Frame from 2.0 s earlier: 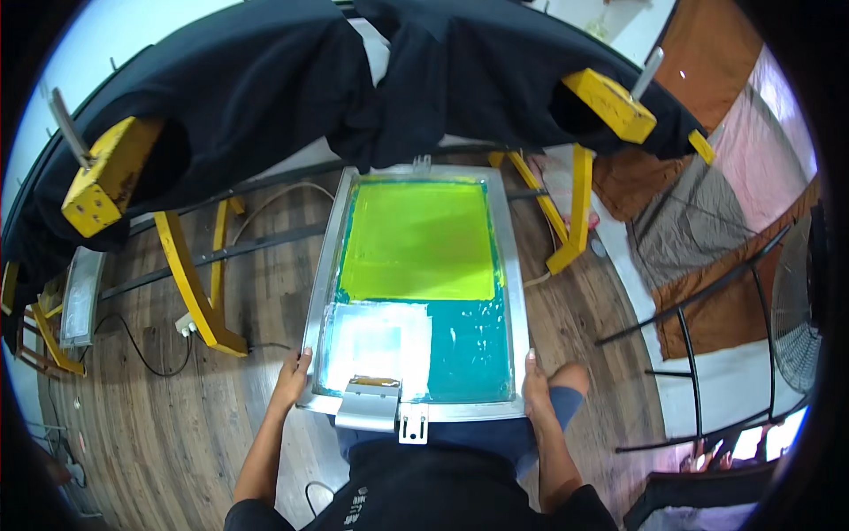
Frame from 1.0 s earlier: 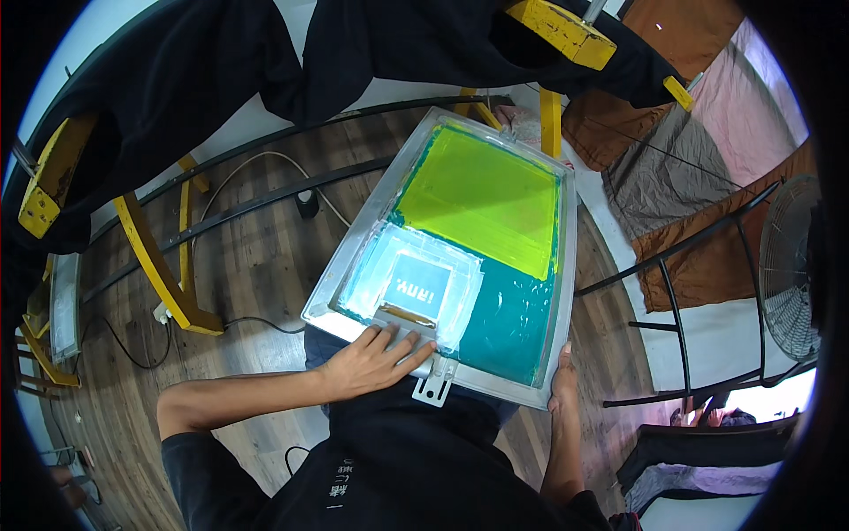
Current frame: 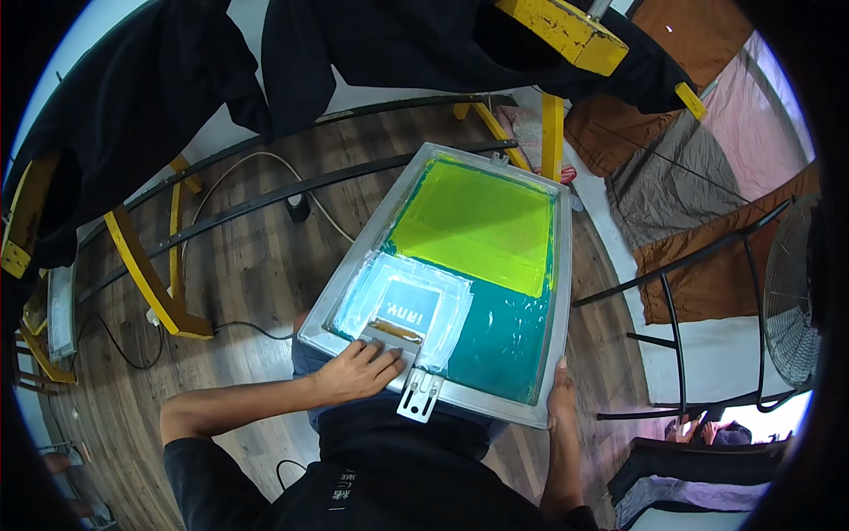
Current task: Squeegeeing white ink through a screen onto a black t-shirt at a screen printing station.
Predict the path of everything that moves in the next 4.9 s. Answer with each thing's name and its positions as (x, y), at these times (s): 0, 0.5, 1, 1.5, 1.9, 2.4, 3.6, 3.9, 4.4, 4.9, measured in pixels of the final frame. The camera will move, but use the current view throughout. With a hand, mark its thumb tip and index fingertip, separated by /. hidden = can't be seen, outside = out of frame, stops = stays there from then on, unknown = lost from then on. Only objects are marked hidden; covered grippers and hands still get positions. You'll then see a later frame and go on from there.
aluminium printing screen with green and yellow mesh: (455, 276) (471, 260) (566, 318) hidden hidden hidden outside outside outside outside
small metal-handled squeegee: (389, 352) (395, 352) outside hidden hidden hidden hidden hidden hidden hidden
right hand: (565, 357)/(539, 369) (618, 342)/(590, 360) unknown

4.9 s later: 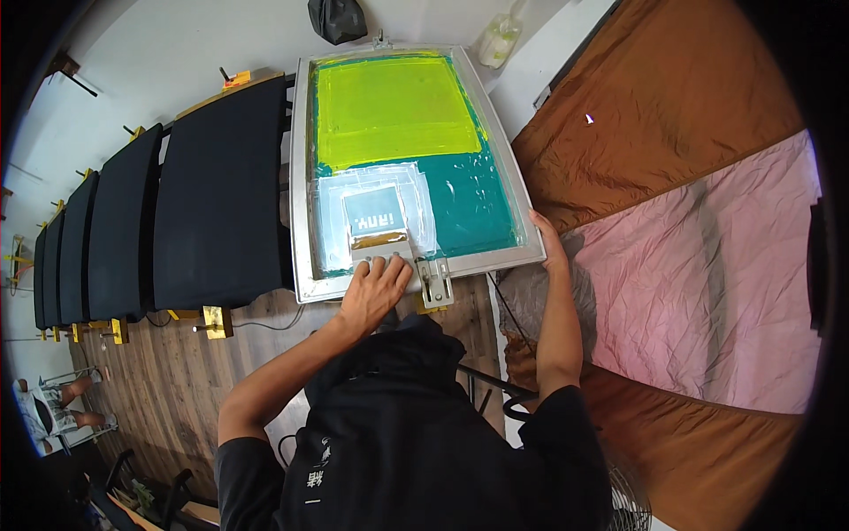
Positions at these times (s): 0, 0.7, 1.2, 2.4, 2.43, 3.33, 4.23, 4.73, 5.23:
small metal-handled squeegee: (383, 260) (412, 280) (402, 269) (369, 275) (369, 280) (391, 256) (382, 266) (387, 207) (387, 243)
left hand: (389, 284)/(397, 267) (419, 294)/(424, 284) (408, 287)/(414, 274) (358, 281)/(360, 275) (359, 284)/(361, 278) (372, 266)/(375, 260) (366, 271)/(371, 263) (372, 219)/(374, 211) (372, 254)/(375, 246)
right hand: (532, 211)/(519, 209) (521, 228)/(512, 225) (510, 220)/(506, 219) (385, 282)/(375, 271) (386, 284)/(376, 272) (408, 259)/(400, 254) (400, 262)/(391, 256) (406, 212)/(395, 206) (404, 246)/(395, 240)

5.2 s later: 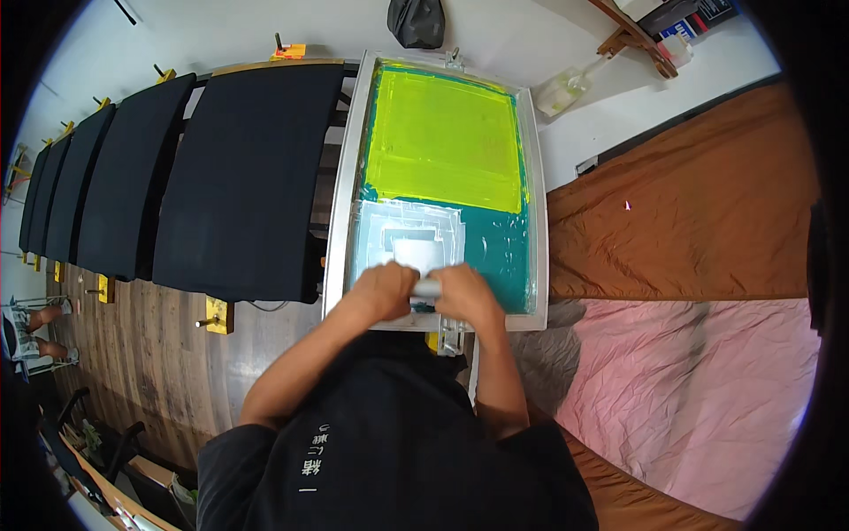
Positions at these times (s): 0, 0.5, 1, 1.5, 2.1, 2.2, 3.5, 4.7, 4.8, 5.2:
small metal-handled squeegee: (423, 287) (409, 297) (423, 264) (425, 292) (410, 328) (419, 302) (441, 303) (443, 273) (446, 296) (431, 237)
left hand: (401, 294)/(407, 285) (386, 302)/(398, 286) (398, 271)/(407, 260) (396, 301)/(408, 287) (382, 332)/(393, 321) (390, 312)/(399, 299) (424, 302)/(436, 290) (420, 274)/(437, 260) (421, 297)/(438, 281) (407, 244)/(423, 233)
right hand: (443, 297)/(433, 286) (430, 307)/(419, 284) (444, 276)/(431, 258) (444, 308)/(430, 292) (428, 343)/(413, 322) (436, 323)/(421, 304) (463, 301)/(451, 289) (460, 277)/(452, 262) (464, 300)/(454, 281) (453, 250)/(442, 238)

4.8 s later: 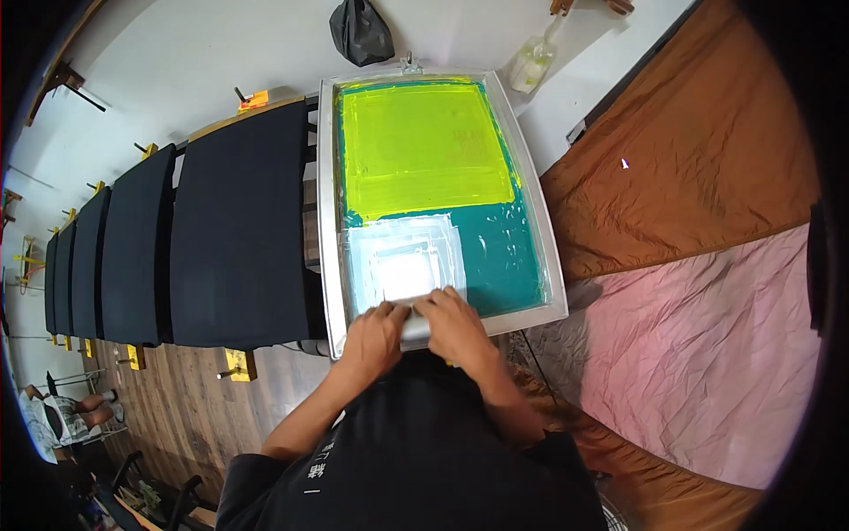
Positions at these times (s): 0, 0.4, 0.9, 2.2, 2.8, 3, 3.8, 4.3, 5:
small metal-handled squeegee: (414, 323) (386, 264) (402, 293) (406, 299) (403, 303) (398, 265) (407, 306) (404, 275) (393, 287)
left hand: (387, 329)/(402, 309) (362, 278)/(377, 262) (377, 305)/(388, 292) (385, 315)/(393, 302) (383, 310)/(392, 299) (380, 274)/(393, 260) (386, 312)/(401, 294) (387, 286)/(400, 271) (372, 295)/(385, 280)
right hand: (435, 323)/(419, 305) (411, 273)/(398, 262) (425, 300)/(412, 291) (430, 305)/(420, 296) (427, 304)/(414, 292) (423, 269)/(411, 261) (428, 304)/(416, 292) (426, 277)/(417, 270) (418, 290)/(402, 277)

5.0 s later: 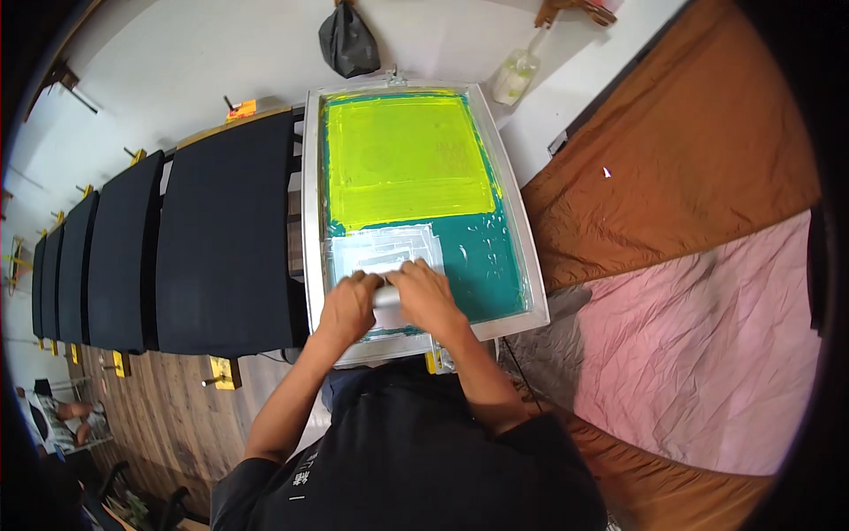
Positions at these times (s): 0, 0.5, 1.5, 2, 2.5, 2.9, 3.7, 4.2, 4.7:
small metal-handled squeegee: (385, 293) (380, 266) (384, 333) (382, 302) (387, 265) (399, 328) (396, 269) (399, 327) (385, 288)
left hand: (364, 300)/(377, 286) (361, 281)/(369, 267) (358, 342)/(370, 324) (359, 311)/(374, 292) (365, 281)/(379, 264) (377, 334)/(391, 317) (377, 285)/(385, 273) (379, 333)/(392, 316) (365, 296)/(381, 278)
right hand: (409, 296)/(394, 283) (403, 272)/(391, 266) (406, 333)/(389, 320) (406, 305)/(389, 289) (413, 274)/(399, 264) (424, 329)/(410, 318) (420, 279)/(411, 272) (423, 325)/(412, 312) (409, 291)/(395, 276)

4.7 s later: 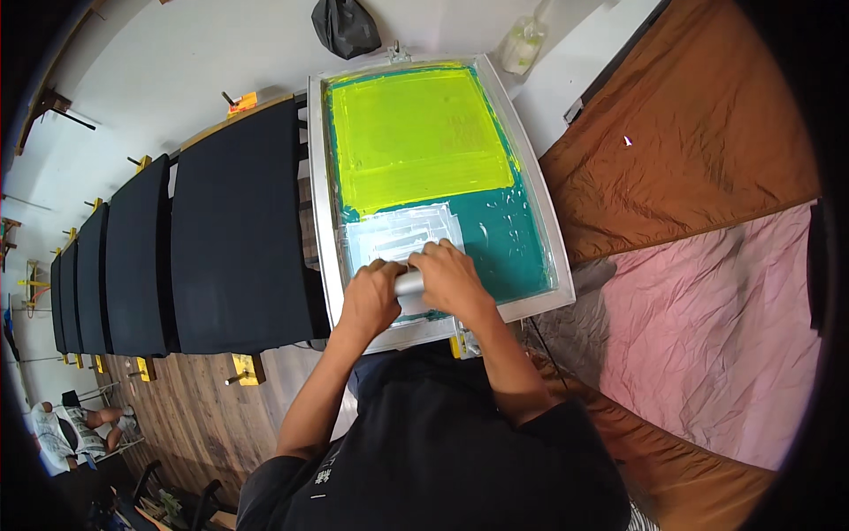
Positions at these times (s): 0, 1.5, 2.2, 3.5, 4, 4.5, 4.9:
aluminium printing screen with green and yellow mesh: (430, 190) (441, 202) (449, 201) (445, 204) (429, 194) stops
small metal-handled squeegee: (407, 281) (437, 326) (447, 336) (444, 331) (424, 336) (411, 281) (395, 287)
left hand: (387, 292)/(402, 272) (407, 344)/(421, 318) (415, 355)/(429, 327) (417, 349)/(430, 323) (402, 342)/(417, 319) (386, 296)/(403, 270) (375, 303)/(385, 287)
right hand: (433, 283)/(417, 267) (487, 354)/(485, 369) (493, 357)/(495, 373) (491, 355)/(496, 369) (444, 340)/(435, 319) (433, 284)/(416, 269) (422, 292)/(406, 279)

